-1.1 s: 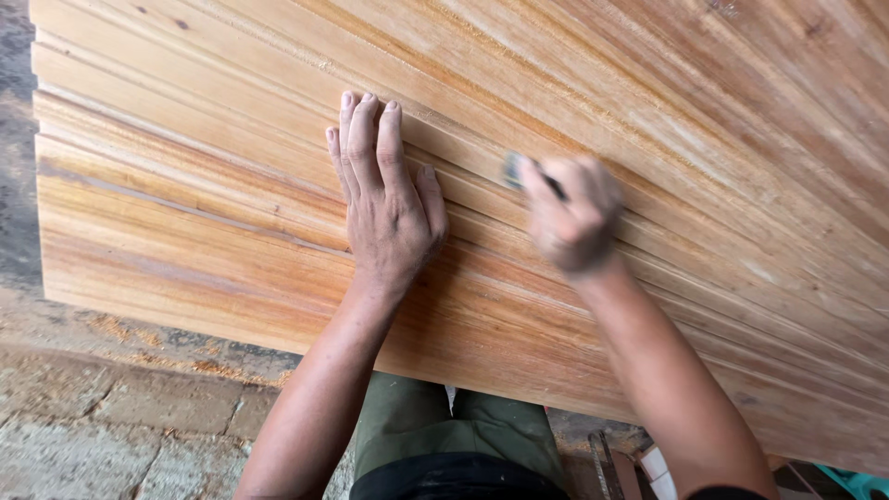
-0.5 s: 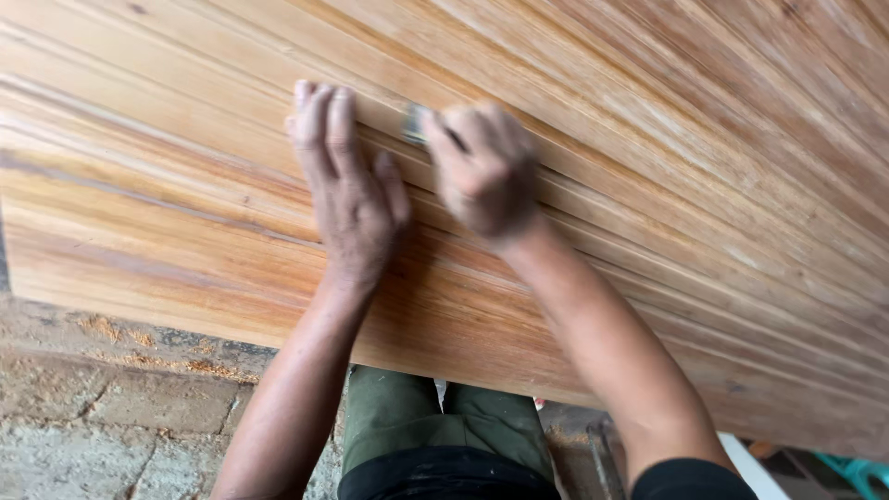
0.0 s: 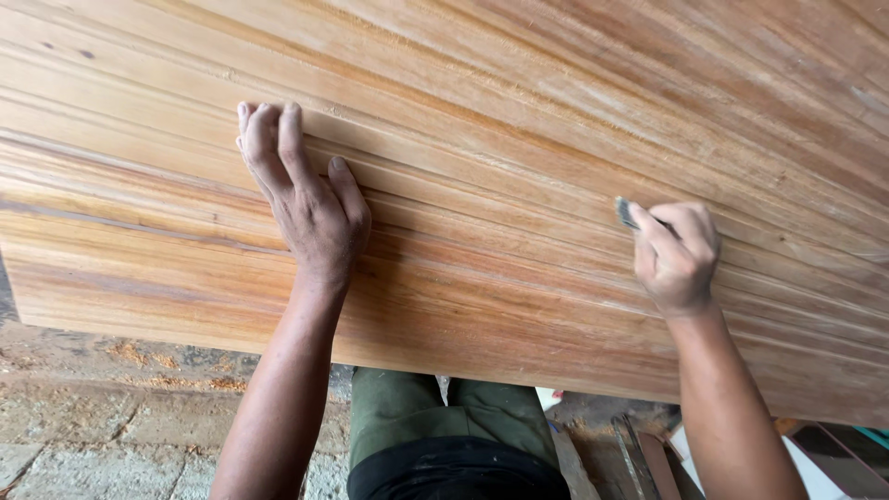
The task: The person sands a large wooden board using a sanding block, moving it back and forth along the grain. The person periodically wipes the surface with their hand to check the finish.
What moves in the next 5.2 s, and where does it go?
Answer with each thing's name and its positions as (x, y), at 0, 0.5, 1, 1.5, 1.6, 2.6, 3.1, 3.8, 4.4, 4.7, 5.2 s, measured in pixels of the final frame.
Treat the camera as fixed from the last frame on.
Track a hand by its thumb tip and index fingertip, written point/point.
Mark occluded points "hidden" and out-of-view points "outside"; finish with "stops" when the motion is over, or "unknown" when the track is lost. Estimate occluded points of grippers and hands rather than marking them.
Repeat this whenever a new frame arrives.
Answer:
folded grey sandpaper: (632, 214) (620, 206) (613, 220) (546, 176) (537, 156) (551, 163) (551, 163) (555, 171) (454, 153) (455, 158) (452, 161)
left hand: (333, 164)/(297, 108) (477, 212)/(471, 169) (509, 230)/(506, 181) (283, 114)/(217, 65) (281, 98)/(205, 44) (277, 87)/(205, 37) (412, 135)/(380, 73) (532, 179)/(550, 160) (448, 160)/(446, 152) (451, 164)/(454, 163) (447, 164)/(455, 161)
right hand: (636, 214)/(631, 209) (626, 202)/(631, 187) (614, 215)/(621, 207) (558, 181)/(560, 181) (542, 159)/(544, 160) (597, 156)/(627, 130) (671, 208)/(729, 222) (661, 225)/(724, 236) (664, 228)/(720, 241) (663, 235)/(718, 245) (662, 236)/(717, 244)

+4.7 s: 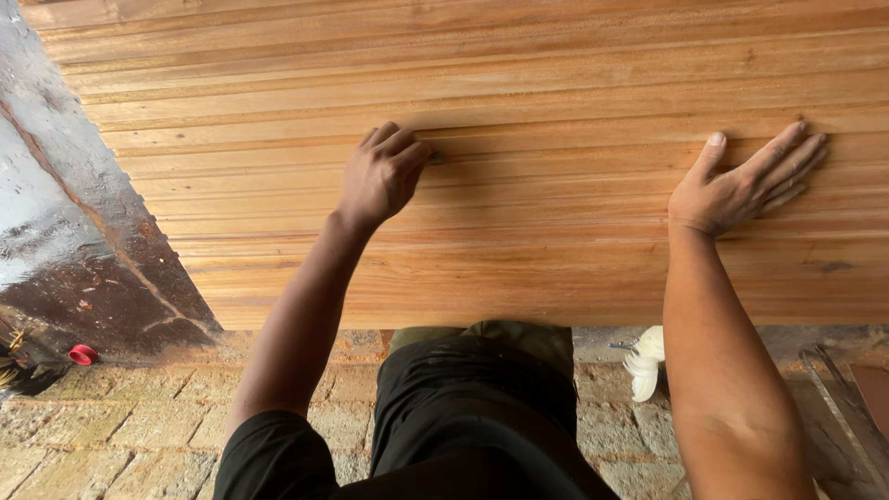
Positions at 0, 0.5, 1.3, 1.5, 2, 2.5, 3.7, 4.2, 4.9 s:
folded grey sandpaper: (425, 154) (424, 157) (504, 151) (383, 161) (504, 144) (643, 152) (579, 152) (630, 148) (666, 145)
left hand: (431, 157)/(432, 156) (428, 159)/(433, 154) (495, 154)/(511, 144) (384, 161)/(393, 155) (502, 161)/(518, 143) (614, 162)/(636, 141) (581, 168)/(598, 153) (622, 159)/(632, 154) (662, 140)/(664, 141)
right hand: (717, 138)/(804, 125) (719, 139)/(805, 124) (715, 133)/(804, 118) (713, 137)/(800, 123) (719, 129)/(805, 114) (712, 131)/(804, 120) (711, 131)/(804, 118) (705, 128)/(799, 117) (685, 111)/(773, 100)

